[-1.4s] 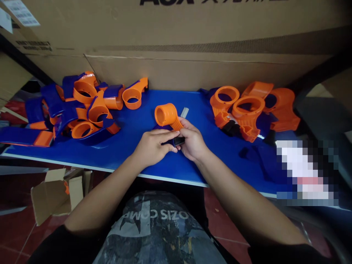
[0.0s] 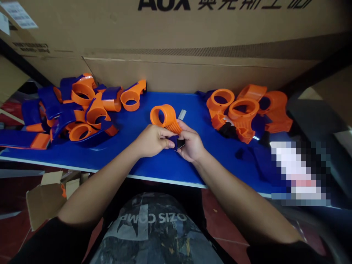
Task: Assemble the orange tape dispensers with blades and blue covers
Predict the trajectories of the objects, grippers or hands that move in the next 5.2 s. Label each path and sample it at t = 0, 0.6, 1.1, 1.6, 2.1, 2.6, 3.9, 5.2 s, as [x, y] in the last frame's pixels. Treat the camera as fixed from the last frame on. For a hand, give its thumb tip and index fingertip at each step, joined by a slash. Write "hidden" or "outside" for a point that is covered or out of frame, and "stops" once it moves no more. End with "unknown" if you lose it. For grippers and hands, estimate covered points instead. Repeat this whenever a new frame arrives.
orange tape dispenser body: [166, 119] [192, 104] [184, 107] [174, 116] [173, 125] [169, 130] [170, 142] [169, 137]
small blue blade guard: [174, 142] [188, 125] [185, 131] [189, 135] [189, 131] hidden hidden hidden
curved blue cover: hidden [166, 123] [148, 115] [153, 128] [157, 129] [160, 134] [153, 138] [154, 138]
left hand: [174, 145]/[177, 145] [166, 126]/[157, 119] [149, 121]/[150, 112] [158, 134]/[151, 117] [160, 140]/[153, 113] [152, 139]/[160, 124] [158, 153]/[165, 122] [162, 153]/[164, 125]
right hand: [178, 137]/[170, 121] [199, 116]/[196, 104] [185, 122]/[187, 110] [192, 124]/[177, 114] [183, 120]/[171, 117] [179, 121]/[166, 120] [160, 158]/[169, 133] [156, 154]/[173, 131]

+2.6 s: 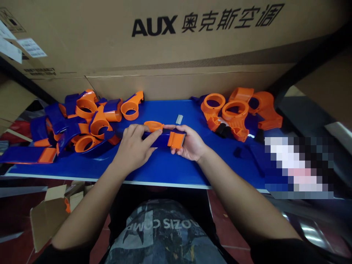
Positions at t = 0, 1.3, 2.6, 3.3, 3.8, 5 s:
orange tape dispenser body: [168, 135] [169, 147] [168, 142] [168, 143] stops
curved blue cover: [159, 140] [153, 144] [154, 144] [154, 145] [156, 141] [155, 144]
left hand: [153, 145]/[159, 130] [160, 158]/[163, 128] [163, 157]/[163, 131] [160, 158]/[162, 131] [155, 156]/[165, 143] [156, 162]/[166, 150]
right hand: [176, 127]/[164, 126] [162, 162]/[168, 138] [157, 159]/[171, 136] [157, 161]/[171, 138] [157, 160]/[171, 138] [161, 167]/[171, 139]

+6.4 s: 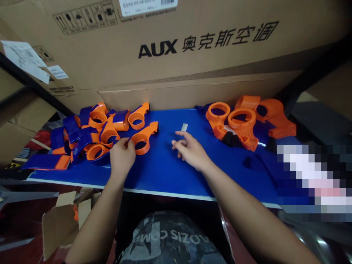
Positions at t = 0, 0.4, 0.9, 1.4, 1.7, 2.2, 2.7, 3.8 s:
orange tape dispenser body: [143, 139] [138, 137] [134, 136] stops
orange tape dispenser body: [217, 117] [216, 116] [208, 112] [157, 134] [163, 132] [209, 122] [207, 123] [177, 136]
small metal blade: [184, 128] [184, 128] [184, 128] [184, 128] [184, 128] [184, 128] [176, 125] [167, 155]
left hand: [131, 140]/[132, 140] [139, 146]/[132, 137] [140, 147]/[137, 148] [169, 139]/[159, 132] [165, 133]/[169, 135] [179, 120]/[180, 119] [178, 125]/[178, 126] [167, 149]/[165, 147]
right hand: [172, 140]/[173, 133] [205, 129]/[214, 118] [210, 126]/[213, 120] [169, 155]/[166, 147] [175, 156]/[189, 125] [203, 124]/[207, 122] [203, 126]/[203, 124] [178, 139]/[176, 135]

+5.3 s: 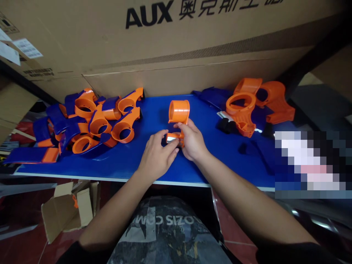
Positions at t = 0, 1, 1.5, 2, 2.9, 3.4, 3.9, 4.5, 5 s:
orange tape dispenser body: [179, 119] [179, 119] [180, 117] [182, 141] [173, 119] stops
black roller: [222, 125] [222, 125] [210, 111] [194, 93] [173, 145] stops
left hand: [176, 150]/[178, 140] [183, 146]/[181, 135] [227, 123]/[227, 119] [192, 94]/[186, 94] [172, 147]/[175, 141] [174, 144]/[176, 138] [171, 145]/[174, 137] [172, 144]/[177, 137] [174, 145]/[178, 138]
right hand: [178, 123]/[177, 121] [178, 121]/[176, 120] [177, 117]/[179, 116] [182, 117]/[177, 121] [176, 123]/[172, 122] stops

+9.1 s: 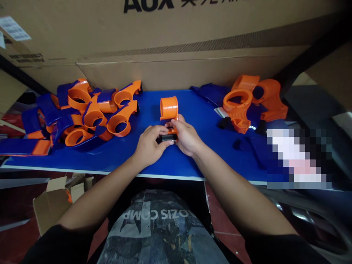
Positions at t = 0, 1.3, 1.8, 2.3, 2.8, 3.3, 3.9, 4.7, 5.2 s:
black roller: [168, 137] [171, 136] [171, 134] [173, 135] [175, 135] [175, 138] [175, 136] stops
small blue blade guard: hidden hidden hidden hidden [157, 137] [161, 135] [162, 137] [162, 133] [166, 132]
left hand: [171, 140]/[170, 134] [177, 141]/[170, 125] [255, 146]/[259, 147] [185, 124]/[183, 123] [158, 135]/[155, 126] [162, 133]/[159, 125] [162, 132]/[157, 132] [159, 131]/[157, 127] [165, 131]/[163, 125]
right hand: [171, 120]/[170, 117] [170, 125]/[171, 117] [170, 126]/[170, 114] [176, 122]/[176, 116] [173, 130]/[169, 117] [173, 131]/[167, 118] [172, 129]/[168, 118] [169, 125]/[171, 118] [169, 124]/[172, 117]

